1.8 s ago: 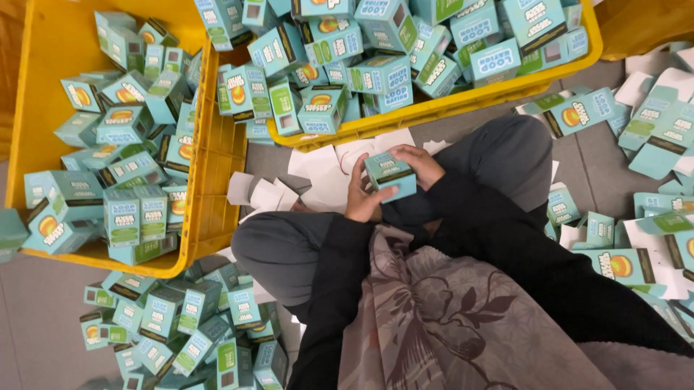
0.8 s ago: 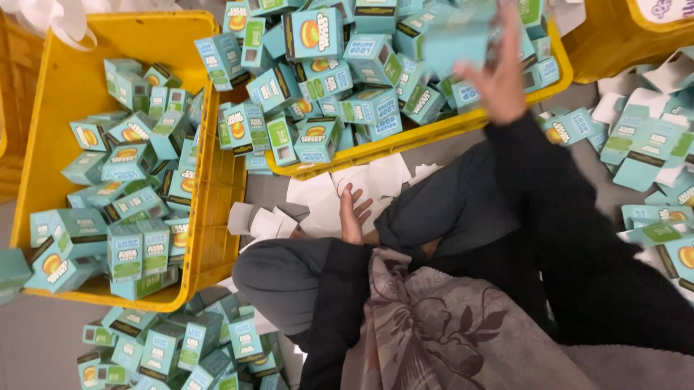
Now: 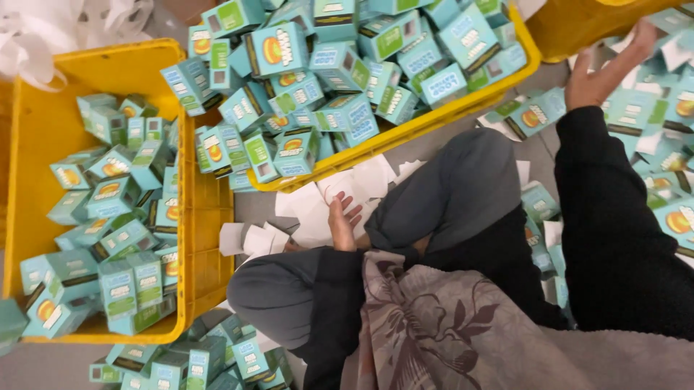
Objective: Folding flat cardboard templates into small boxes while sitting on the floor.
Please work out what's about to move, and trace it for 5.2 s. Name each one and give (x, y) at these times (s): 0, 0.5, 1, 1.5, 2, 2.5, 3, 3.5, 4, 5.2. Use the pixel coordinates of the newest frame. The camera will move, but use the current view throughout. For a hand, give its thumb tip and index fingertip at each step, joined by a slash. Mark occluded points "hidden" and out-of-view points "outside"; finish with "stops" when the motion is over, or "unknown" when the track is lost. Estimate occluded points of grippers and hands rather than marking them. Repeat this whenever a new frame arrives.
teal printed cardboard box template: (536, 115) (519, 123) (565, 111) (371, 173) (351, 193) (359, 204) (366, 217) (368, 215) (369, 216) (363, 213)
left hand: (333, 201)/(344, 192) (331, 200)/(338, 193) (344, 198)/(344, 190) (369, 201)/(343, 182) (372, 203)/(344, 185) (351, 197)/(323, 185) (364, 200)/(342, 189) (358, 200)/(348, 197) (366, 202)/(335, 190) (383, 209)/(335, 187)
right hand: (590, 50)/(642, 21) (525, 124)/(516, 103) (572, 131)/(579, 95) (369, 178)/(362, 161) (360, 189)/(349, 172) (364, 182)/(358, 160) (362, 187)/(358, 182) (363, 185)/(374, 192) (364, 178)/(359, 175) (357, 204)/(353, 186)

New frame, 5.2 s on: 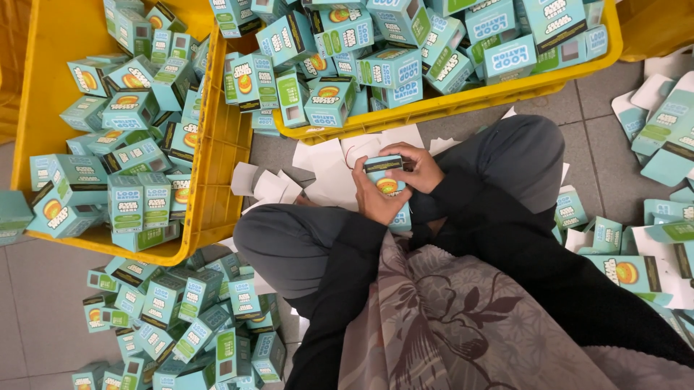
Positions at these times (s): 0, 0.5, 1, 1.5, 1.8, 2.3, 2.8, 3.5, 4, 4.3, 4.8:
teal printed cardboard box template: (387, 184) (387, 185) (375, 178) (386, 158) (354, 156) (313, 150) (321, 144) (383, 176) (379, 170) (382, 170) (368, 161)
white cardboard insert: hidden hidden hidden hidden hidden (369, 159) (373, 153) (392, 152) (406, 151) (410, 144) (417, 132)
left hand: (410, 183)/(364, 152) (412, 185)/(366, 153) (357, 156)/(378, 165) (367, 167)/(361, 155) (361, 175)/(338, 151) (332, 160)/(299, 141) (350, 168)/(328, 148) (386, 198)/(382, 180) (389, 193)/(381, 175) (389, 195)/(381, 176) (373, 181)/(371, 163)
right hand: (383, 174)/(382, 155) (385, 169)/(382, 158) (393, 187)/(375, 141) (388, 175)/(387, 146) (390, 159)/(389, 129) (369, 166)/(361, 146) (379, 152)/(373, 147) (391, 151)/(391, 149) (387, 149)/(390, 139) (388, 153)/(388, 143) (390, 150)/(387, 136)

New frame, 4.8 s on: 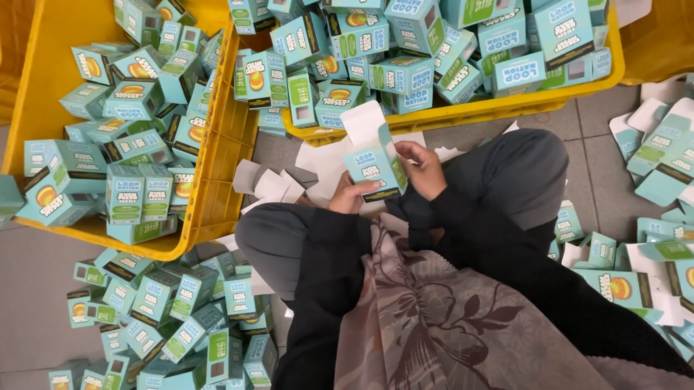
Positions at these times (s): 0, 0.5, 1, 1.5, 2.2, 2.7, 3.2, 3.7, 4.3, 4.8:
teal printed cardboard box template: (375, 168) (369, 165) (364, 167) (376, 164) (382, 167) (375, 167) (399, 183) (405, 206) (399, 211) (397, 194)
white cardboard insert: (424, 142) (432, 130) (398, 161) hidden hidden hidden (395, 181) hidden hidden hidden
left hand: (379, 188)/(378, 170) (382, 179)/(363, 155) (379, 173)/(360, 155) (374, 167)/(364, 155) (376, 167)/(367, 157) (383, 171)/(369, 153) (415, 209)/(395, 178) (422, 229)/(391, 189) (396, 208)/(387, 187) (428, 214)/(358, 173)
right hand: (396, 158)/(394, 144) (439, 132)/(436, 119) (407, 155)/(401, 149) (388, 164)/(391, 169) (382, 176)/(376, 170) (395, 169)/(377, 164) (421, 194)/(426, 149) (421, 198)/(415, 185) (410, 194)/(419, 189) (406, 181)/(406, 169)

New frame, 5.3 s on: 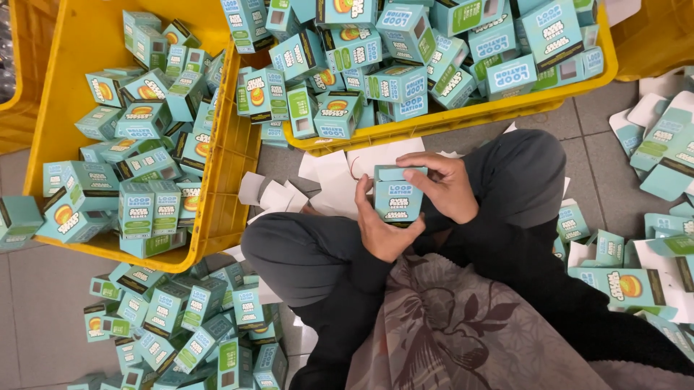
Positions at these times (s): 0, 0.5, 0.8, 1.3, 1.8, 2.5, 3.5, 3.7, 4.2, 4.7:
left hand: (420, 213)/(360, 173) (418, 213)/(366, 176) (415, 213)/(356, 173) (418, 214)/(352, 173) (412, 213)/(365, 173) (417, 217)/(368, 171) (412, 207)/(361, 171) (416, 210)/(364, 171) (425, 215)/(377, 173) (423, 213)/(383, 185)
right hand: (403, 173)/(399, 167) (399, 169)/(396, 164) (399, 169)/(394, 163) (406, 173)/(398, 167) (401, 177)/(399, 168) (407, 178)/(399, 174) (411, 185)/(406, 161) (413, 185)/(409, 169) (415, 186)/(405, 171) (415, 188)/(406, 181)

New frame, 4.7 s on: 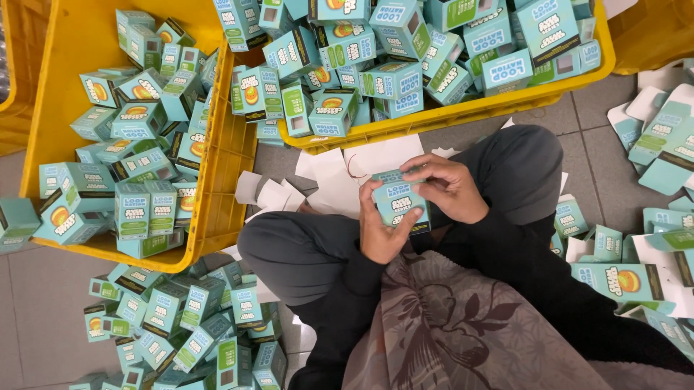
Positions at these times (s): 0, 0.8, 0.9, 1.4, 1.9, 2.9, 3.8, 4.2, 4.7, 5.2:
teal printed cardboard box template: (400, 202) (407, 213) (407, 216) (407, 207) (399, 206) (401, 166) (315, 107) (328, 91) stops
flat teal and green cardboard template: (667, 143) (667, 143) (667, 143) (667, 143) (667, 143) (667, 143) (667, 143) (667, 143) (667, 143) outside
left hand: (423, 212)/(382, 184) (423, 226)/(391, 173) (418, 225)/(386, 169) (426, 220)/(384, 164) (416, 215)/(370, 165) (415, 201)/(353, 160) (375, 186)/(358, 171) (378, 188)/(361, 172) (368, 190)/(353, 173) (372, 191)/(359, 174)
right hand: (414, 187)/(405, 179) (393, 206)/(386, 174) (393, 207)/(386, 181) (394, 212)/(394, 201) (404, 194)/(399, 187) (416, 166)/(414, 145) (328, 116)/(313, 103) (413, 159)/(409, 133) outside (692, 114)/outside

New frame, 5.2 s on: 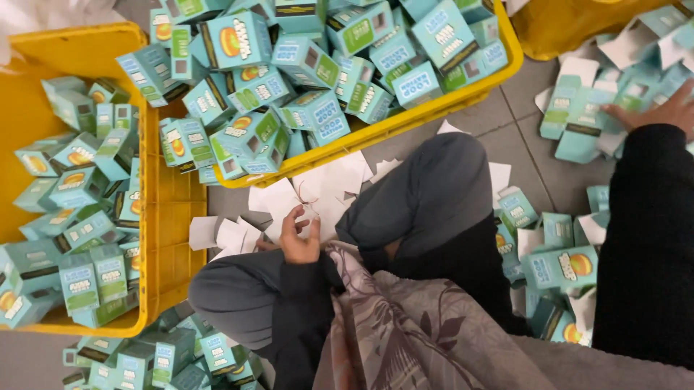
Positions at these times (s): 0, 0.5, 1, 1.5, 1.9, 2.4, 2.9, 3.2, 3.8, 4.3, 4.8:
teal printed cardboard box template: hidden hidden (520, 132) (532, 114) (524, 97) (337, 180) (322, 226) (312, 216) (326, 210) (333, 220) (341, 208)
flat teal cardboard box template: hidden hidden hidden hidden (555, 100) (421, 148) (287, 197) stops
flat teal and green cardboard template: (578, 117) (499, 127) hidden hidden hidden hidden hidden hidden hidden hidden hidden
left hand: (316, 222)/(301, 207) (319, 223)/(305, 206) (320, 222)/(305, 206) (320, 221)/(305, 205) (317, 219)/(303, 205) (291, 217)/(266, 210) (332, 235)/(324, 205) (330, 221)/(302, 204) (315, 212)/(296, 197) (324, 215)/(290, 194) (304, 219)/(310, 206)
right hand: (612, 104)/(692, 78) (489, 146)/(541, 125) (514, 131)/(571, 110) (522, 141)/(544, 136) (557, 109)/(563, 114) (360, 173)/(348, 167) (324, 210)/(325, 194) (333, 202)/(321, 181) (331, 209)/(330, 171) (340, 192)/(328, 169) (346, 209)/(337, 179)

